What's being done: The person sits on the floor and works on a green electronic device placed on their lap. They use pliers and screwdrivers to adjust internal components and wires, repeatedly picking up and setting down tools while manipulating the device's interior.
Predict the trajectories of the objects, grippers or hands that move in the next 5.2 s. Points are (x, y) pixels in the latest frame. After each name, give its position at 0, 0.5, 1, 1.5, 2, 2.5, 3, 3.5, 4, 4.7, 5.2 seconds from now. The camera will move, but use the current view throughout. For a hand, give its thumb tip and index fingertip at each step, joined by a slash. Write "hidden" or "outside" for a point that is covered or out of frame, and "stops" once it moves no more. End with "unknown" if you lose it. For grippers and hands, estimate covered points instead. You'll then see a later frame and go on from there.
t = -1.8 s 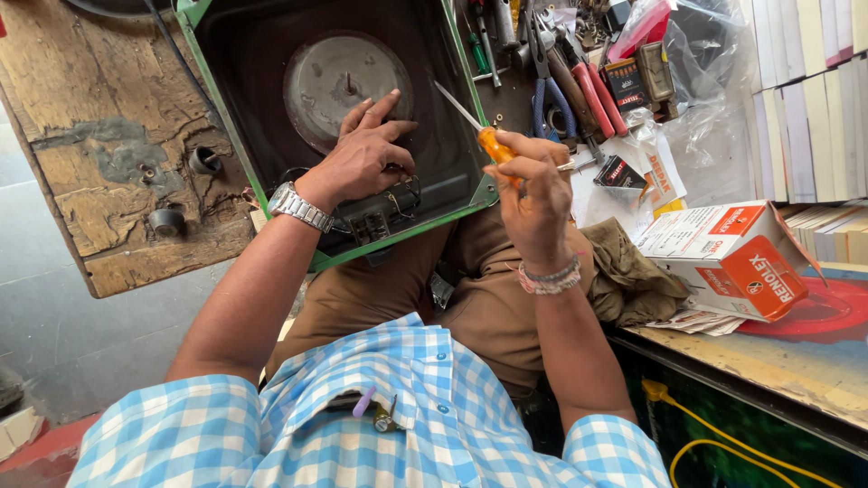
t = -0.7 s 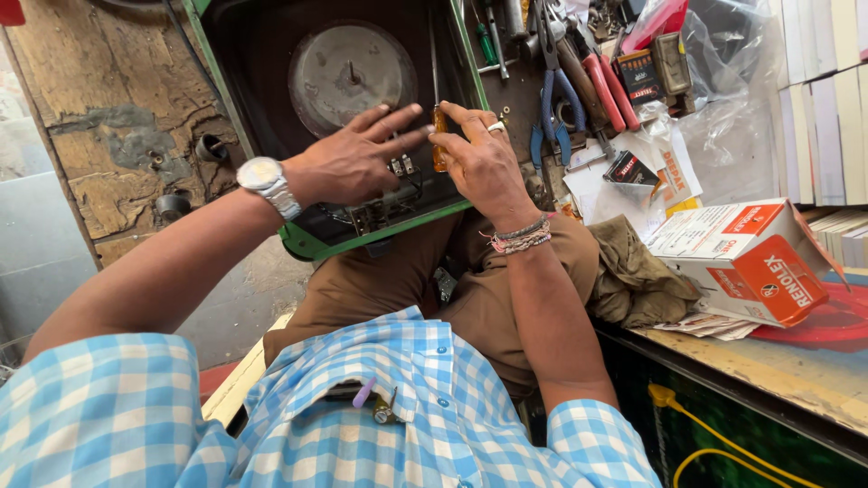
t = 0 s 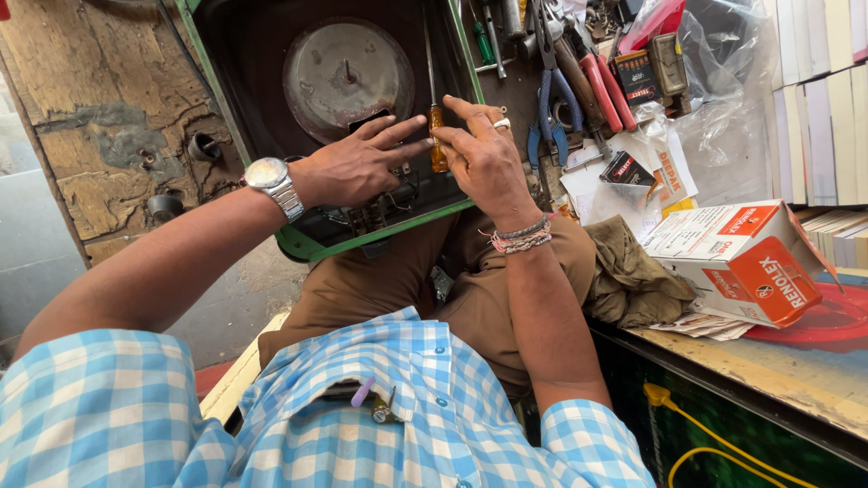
left hand: (387, 194)/(386, 192) (390, 133)/(391, 123) (413, 116)/(417, 127) (382, 142)/(383, 133) (375, 144)/(376, 136) (370, 150)/(370, 143) (375, 153)/(376, 147) (376, 161)/(380, 154) (385, 171)/(385, 163) (380, 172)/(384, 166) (389, 169)/(396, 161)
right hand: (446, 147)/(437, 128) (423, 144)/(421, 119) (423, 124)/(423, 111) (411, 156)/(407, 148) (399, 156)/(397, 151) (387, 153)/(399, 138) (393, 154)/(407, 140) (399, 154)/(403, 142) (399, 157)/(412, 141) (420, 126)/(428, 113) (430, 133)/(436, 95)

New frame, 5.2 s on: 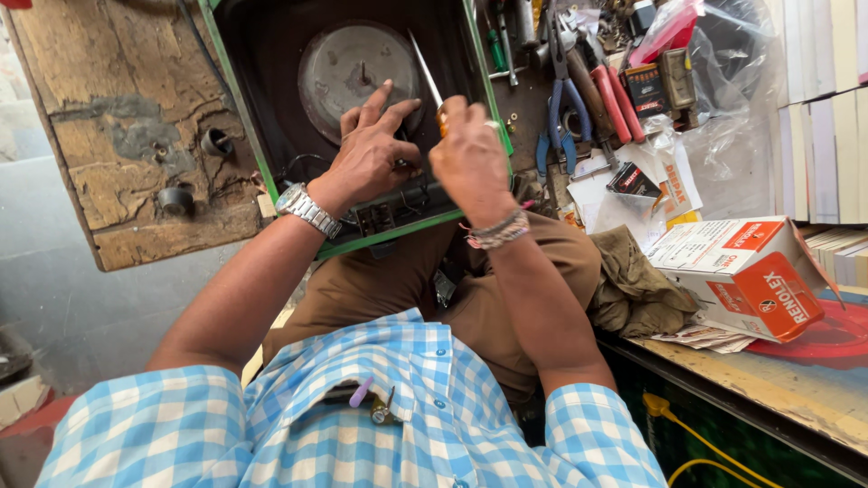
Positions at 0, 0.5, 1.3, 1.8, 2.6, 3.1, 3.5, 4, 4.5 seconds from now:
orange-handled screwdriver: (442, 117) (499, 98) (490, 140) (478, 136) (469, 165) (454, 160) (454, 158) (462, 158) (457, 170)
right hand: (449, 146)/(458, 112) (496, 98)/(540, 54) (476, 142)/(517, 94) (459, 144)/(516, 87) (459, 179)/(482, 131) (440, 176)/(468, 116) (438, 168)/(463, 126) (433, 170)/(470, 97) (440, 180)/(460, 123)

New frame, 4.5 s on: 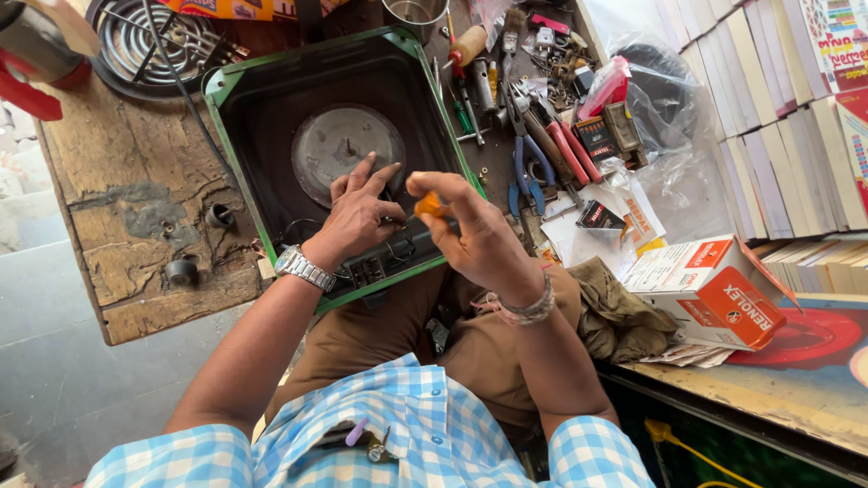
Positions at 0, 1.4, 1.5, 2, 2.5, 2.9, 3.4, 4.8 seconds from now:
orange-handled screwdriver: (429, 207) (406, 195) (406, 190) (405, 187) (407, 196) (407, 198) (423, 197) (393, 204)
left hand: (397, 234)/(401, 226) (386, 223)/(399, 213) (387, 223)/(397, 213) (385, 221)/(398, 212) (374, 218)/(396, 213) (374, 218)/(395, 214) (354, 176)/(358, 172) (364, 241)/(383, 214)
right hand: (415, 213)/(423, 173) (395, 206)/(398, 156) (394, 208)/(399, 154) (402, 199)/(397, 161) (408, 203)/(393, 173) (401, 205)/(400, 168) (425, 203)/(425, 167) (402, 212)/(379, 187)

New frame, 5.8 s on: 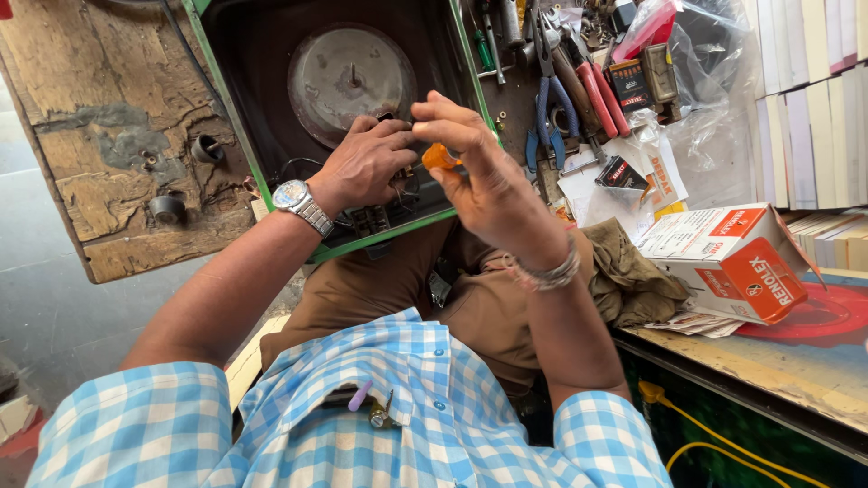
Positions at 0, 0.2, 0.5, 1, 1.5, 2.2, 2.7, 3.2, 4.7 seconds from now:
orange-handled screwdriver: (435, 157) (444, 152) (435, 151) (445, 148) (441, 148) (431, 155) (433, 145) (472, 139) (495, 55)
left hand: (400, 183)/(407, 164) (396, 180)/(405, 160) (400, 182)/(408, 162) (401, 182)/(409, 161) (399, 184)/(408, 164) (393, 189)/(402, 171) (395, 174)/(401, 157) (406, 181)/(409, 162) (445, 48)/(456, 28)
right hand: (437, 166)/(432, 127) (436, 154)/(429, 111) (423, 157)/(424, 116) (422, 155)/(440, 106) (423, 160)/(431, 111) (424, 177)/(400, 149) (422, 145)/(401, 100) (483, 133)/(505, 88) outside

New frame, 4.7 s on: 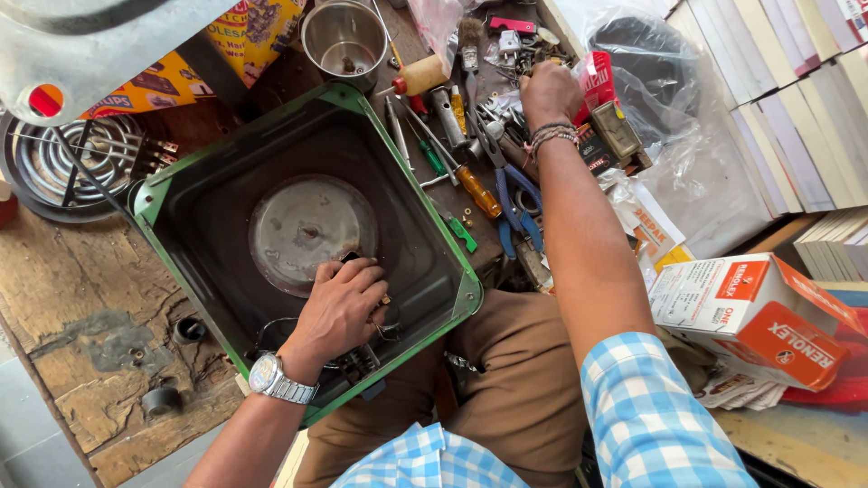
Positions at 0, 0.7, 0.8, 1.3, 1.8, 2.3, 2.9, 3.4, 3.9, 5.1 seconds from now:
small brass screw: hidden hidden hidden hidden hidden hidden hidden (358, 437) (396, 421) (348, 438)
left hand: (379, 307)/(385, 286) (385, 288)/(390, 265) (388, 288)/(393, 265) (377, 305)/(382, 284) (379, 300)/(384, 280) (380, 345)/(385, 320) (361, 332)/(365, 304) (360, 445)/(382, 400) (368, 469)/(375, 448) (351, 437)/(345, 431)
right hand: (521, 75)/(538, 79) (524, 62)/(532, 60) (522, 56)/(533, 62) (515, 89)/(518, 85) (514, 77)/(530, 73) (526, 100)/(533, 95) (514, 73)/(521, 77) (382, 440)/(369, 431) (410, 427)/(421, 404) (352, 447)/(346, 429)

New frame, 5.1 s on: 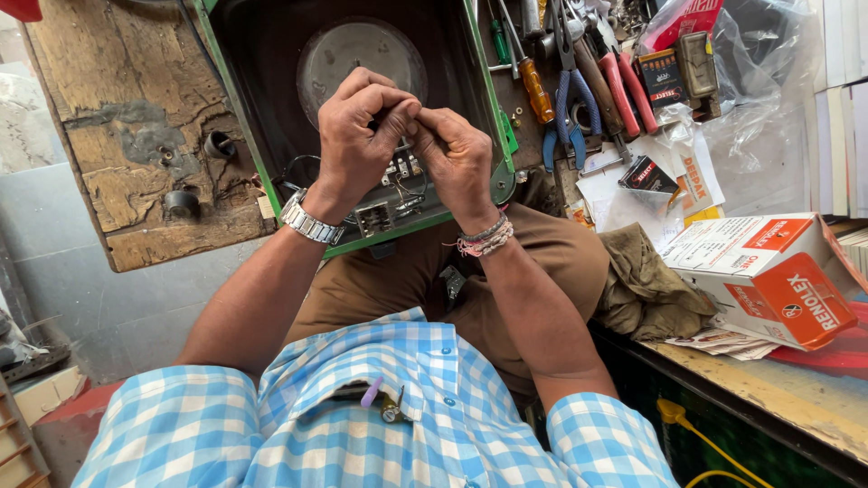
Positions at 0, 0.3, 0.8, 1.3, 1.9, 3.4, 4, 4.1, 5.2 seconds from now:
left hand: (416, 106)/(412, 100) (417, 106)/(417, 95) (407, 102)/(407, 95) (370, 160)/(391, 154) (402, 173)/(392, 173) (404, 175)/(387, 172) (408, 183)/(391, 173) stops
right hand: (409, 129)/(408, 112) (414, 120)/(414, 106) (409, 120)/(410, 105) (412, 198)/(412, 187) (411, 205)/(415, 191) (404, 164)/(399, 157) (399, 159)/(393, 150) (403, 159)/(396, 149) (459, 122)/(458, 119)

